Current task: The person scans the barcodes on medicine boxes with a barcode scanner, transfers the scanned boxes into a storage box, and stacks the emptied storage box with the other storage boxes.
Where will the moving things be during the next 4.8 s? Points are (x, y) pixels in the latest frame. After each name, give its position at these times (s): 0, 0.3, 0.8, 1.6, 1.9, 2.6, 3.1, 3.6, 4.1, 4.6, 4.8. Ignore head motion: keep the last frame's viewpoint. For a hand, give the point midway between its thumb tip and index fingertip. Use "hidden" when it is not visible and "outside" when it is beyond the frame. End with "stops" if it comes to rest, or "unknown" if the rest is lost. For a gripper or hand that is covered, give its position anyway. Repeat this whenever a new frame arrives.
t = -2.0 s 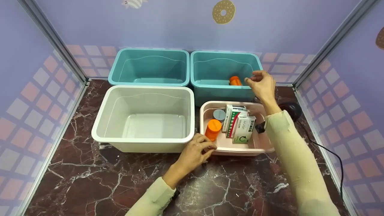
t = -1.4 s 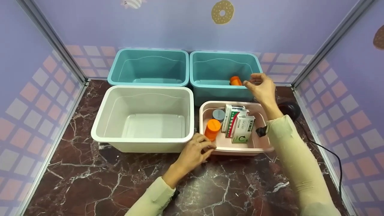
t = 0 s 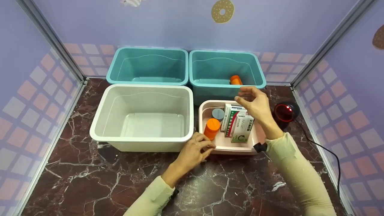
right hand: (235, 92) (232, 98) (226, 106) (219, 120) (217, 123) (215, 127) (215, 129) (213, 129) (213, 129) (215, 127) (218, 125)

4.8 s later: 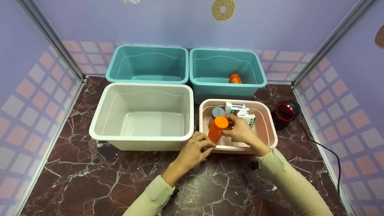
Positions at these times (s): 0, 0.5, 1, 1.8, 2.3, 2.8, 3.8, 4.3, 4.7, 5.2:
orange medicine bottle: (218, 128) (223, 124) (229, 121) (241, 116) (251, 113) (263, 110) (281, 106) (286, 105) (287, 107) (287, 110)
right hand: (218, 124) (224, 119) (229, 115) (242, 110) (254, 108) (265, 104) (284, 100) (289, 100) (290, 102) (290, 104)

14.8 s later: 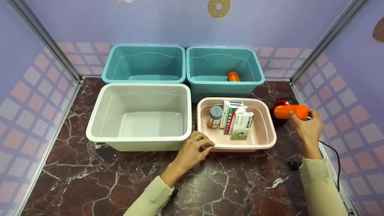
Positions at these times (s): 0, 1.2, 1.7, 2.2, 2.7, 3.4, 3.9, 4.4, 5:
orange medicine bottle: (291, 112) (289, 115) (288, 116) (290, 116) (290, 116) (288, 115) (288, 110) (288, 104) (286, 96)
right hand: (295, 109) (294, 111) (295, 111) (296, 111) (295, 112) (294, 111) (294, 106) (294, 99) (291, 91)

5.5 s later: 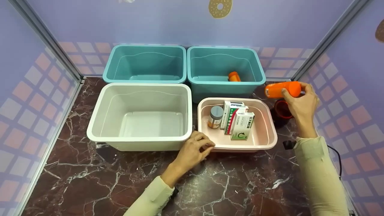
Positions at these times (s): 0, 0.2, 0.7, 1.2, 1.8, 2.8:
orange medicine bottle: (283, 90) (280, 88) (275, 82) (271, 77) (264, 74) (254, 73)
right hand: (287, 84) (284, 82) (279, 77) (273, 72) (267, 68) (257, 68)

